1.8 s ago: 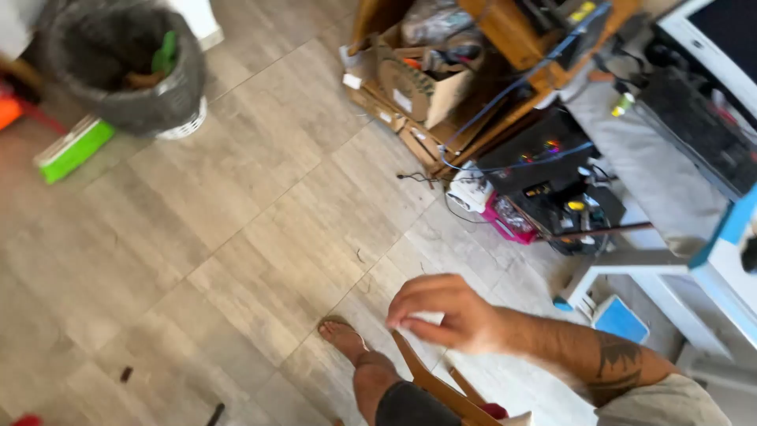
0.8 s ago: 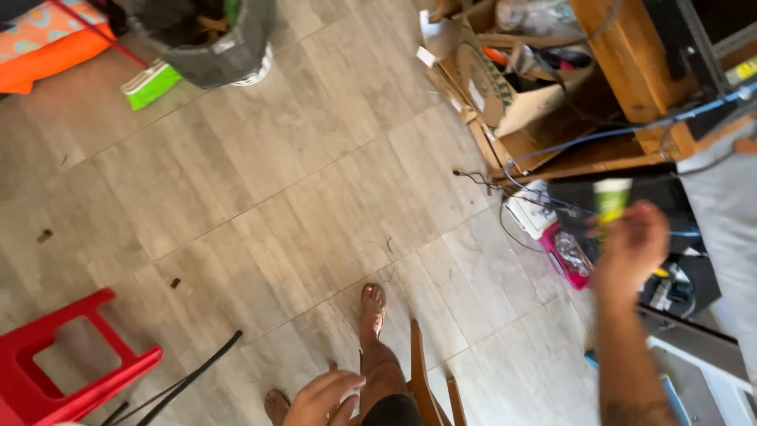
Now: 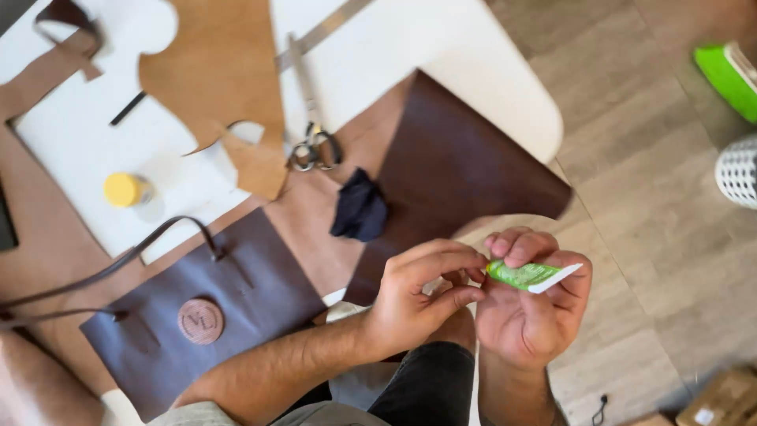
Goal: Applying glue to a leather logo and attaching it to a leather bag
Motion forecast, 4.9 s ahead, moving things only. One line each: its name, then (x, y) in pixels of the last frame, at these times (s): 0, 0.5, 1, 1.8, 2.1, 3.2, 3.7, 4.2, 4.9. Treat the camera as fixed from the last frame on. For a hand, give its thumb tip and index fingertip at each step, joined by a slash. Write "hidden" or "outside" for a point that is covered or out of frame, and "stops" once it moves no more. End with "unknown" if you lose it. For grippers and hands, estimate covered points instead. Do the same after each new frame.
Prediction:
green glue tube: (529, 277) (131, 321) outside outside outside outside outside outside outside
round tan leather logo patch: (200, 321) (200, 321) (200, 321) (200, 321) (200, 321) (200, 321) (200, 321) (200, 321) (162, 293)
large pinkish-tan leather hide: (36, 367) (36, 367) (36, 367) (36, 367) (36, 367) (36, 367) outside outside outside
left hand: (486, 298)/(485, 267) (258, 305)/(254, 286) outside outside (142, 418)/outside (42, 368)/(42, 370) (23, 328)/(32, 331) unknown
right hand: (527, 285)/(545, 269) (253, 293)/(238, 271) outside outside outside outside/(163, 422) (194, 417)/(187, 394) (212, 401)/(206, 378) (250, 366)/(239, 348)

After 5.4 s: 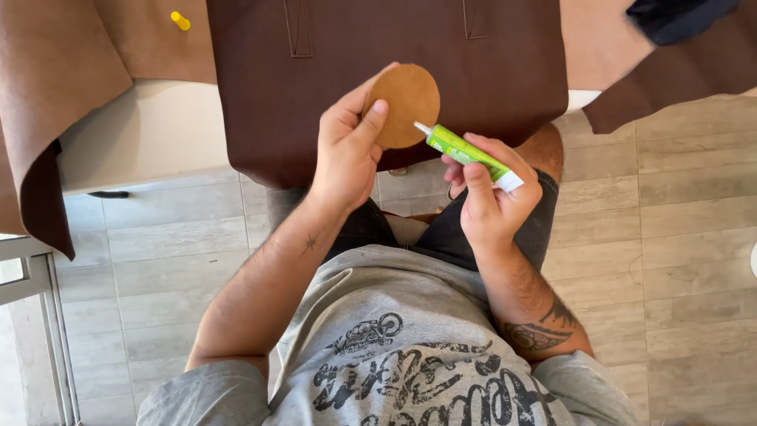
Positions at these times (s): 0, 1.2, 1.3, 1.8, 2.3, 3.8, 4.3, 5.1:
green glue tube: (471, 156) (433, 154) (433, 158) (440, 159) (432, 169) (413, 171) (417, 167) (411, 170)
round tan leather logo patch: (402, 105) (384, 139) (383, 141) (391, 140) (394, 147) (394, 146) (390, 140) (367, 125)
left hand: (383, 102)/(389, 66) (355, 140)/(371, 104) (356, 144)/(373, 108) (363, 144)/(381, 110) (363, 148)/(383, 112) (364, 149)/(382, 112) (360, 148)/(377, 111) (335, 138)/(351, 96)
right hand: (473, 164)/(467, 139) (445, 164)/(442, 143) (440, 166)/(441, 142) (444, 171)/(440, 149) (438, 175)/(439, 152) (424, 174)/(427, 154) (425, 176)/(427, 158) (414, 179)/(416, 162)

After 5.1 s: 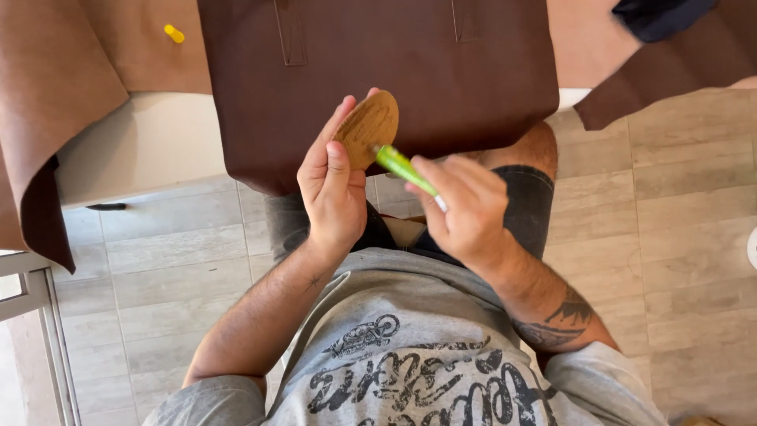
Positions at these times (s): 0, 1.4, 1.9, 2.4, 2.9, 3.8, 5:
green glue tube: (409, 174) outside (396, 29) (402, 11) (407, 4) hidden (428, 24)
round tan leather logo patch: (365, 130) (392, 58) (398, 62) (405, 63) (405, 63) (405, 63) (405, 83)
left hand: (334, 144)/(349, 103) (384, 95)/(354, 46) (383, 95)/(360, 42) (388, 85)/(364, 64) outside outside (382, 89)/(377, 3)
right hand: (412, 182)/(415, 166) outside (386, 29)/(383, 18) (392, 5)/(395, 3) (387, 3)/(395, 10) (426, 2)/(416, 18) (411, 22)/(418, 14)

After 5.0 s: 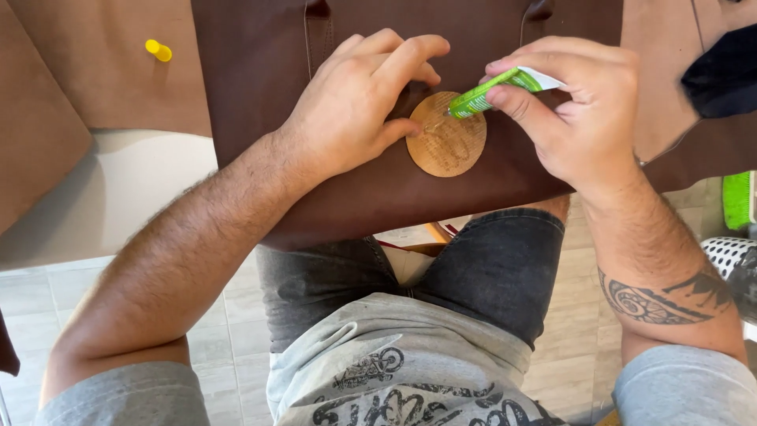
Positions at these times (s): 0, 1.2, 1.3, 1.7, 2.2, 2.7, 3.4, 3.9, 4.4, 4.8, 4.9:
green glue tube: (502, 90) (489, 87) (480, 91) (488, 82) (497, 101) (473, 122) (469, 101) (477, 87) (482, 88) (505, 76) (506, 96)
left hand: (419, 139)/(437, 49) (420, 172)/(443, 33) (421, 170)/(444, 32) (420, 167)/(440, 31) (426, 175)/(448, 36) (427, 163)/(442, 30) (424, 167)/(441, 30) (426, 168)/(436, 26) stops
right hand: (480, 83)/(490, 74) (473, 77)/(490, 81) (463, 90)/(478, 91) (472, 76)/(486, 82) (474, 101)/(486, 96) (462, 113)/(467, 115) (457, 95)/(465, 100) (457, 86)/(467, 94) (469, 72)/(486, 85) (495, 62)/(501, 73) (495, 81)/(497, 87)

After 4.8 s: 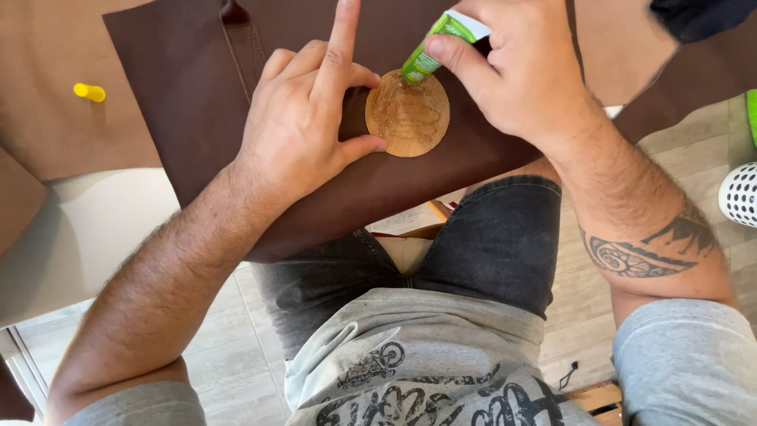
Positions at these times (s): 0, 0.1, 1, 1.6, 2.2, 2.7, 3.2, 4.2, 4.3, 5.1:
green glue tube: (441, 45) (446, 66) (481, 78) (458, 123) (434, 137) (475, 120) (489, 96) (447, 97) (436, 91) (398, 98)
right hand: (425, 32)/(438, 42) (429, 53)/(436, 58) (459, 72)/(464, 80) (439, 114)/(445, 115) (422, 130)/(425, 125) (459, 114)/(465, 111) (469, 91)/(475, 94) (429, 88)/(431, 103) (424, 92)/(429, 103) (383, 89)/(390, 98)

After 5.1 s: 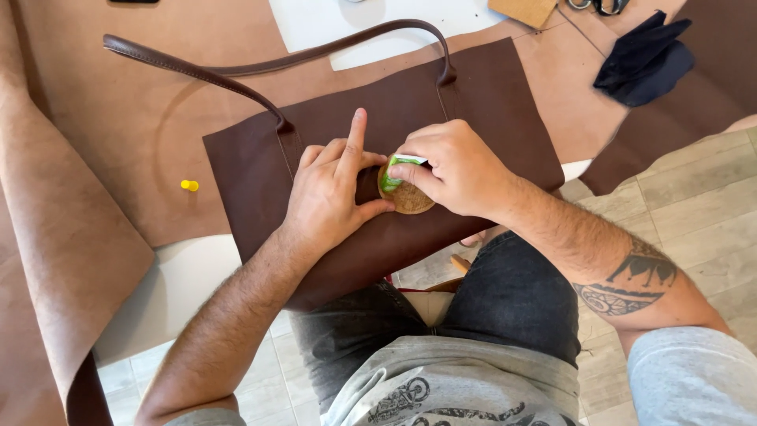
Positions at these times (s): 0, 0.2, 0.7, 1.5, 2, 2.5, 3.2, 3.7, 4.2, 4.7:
green glue tube: (400, 170) (441, 133) (503, 145) (449, 177) (446, 177) (456, 174) (465, 170) (471, 168) (483, 189) (472, 172)
small yellow tube cap: (189, 186) (189, 186) (189, 186) hidden hidden (345, 221) (408, 194) (426, 189) (428, 215) (417, 193)
left hand: (396, 210)/(360, 118) (390, 214)/(356, 114) (339, 172)/(326, 149) (195, 182)/(200, 173) (203, 162)/(194, 186) (347, 220)/(341, 208) (408, 197)/(406, 185) (427, 187)/(428, 181) (436, 209)/(432, 202) (419, 195)/(417, 179)
right hand: (388, 165)/(394, 171) (436, 130)/(437, 142) (516, 134)/(495, 147) (458, 173)/(446, 172) (453, 172)/(439, 172) (460, 167)/(449, 162) (469, 163)/(456, 157) (475, 164)/(459, 164) (488, 184)/(466, 188) (479, 170)/(454, 172)

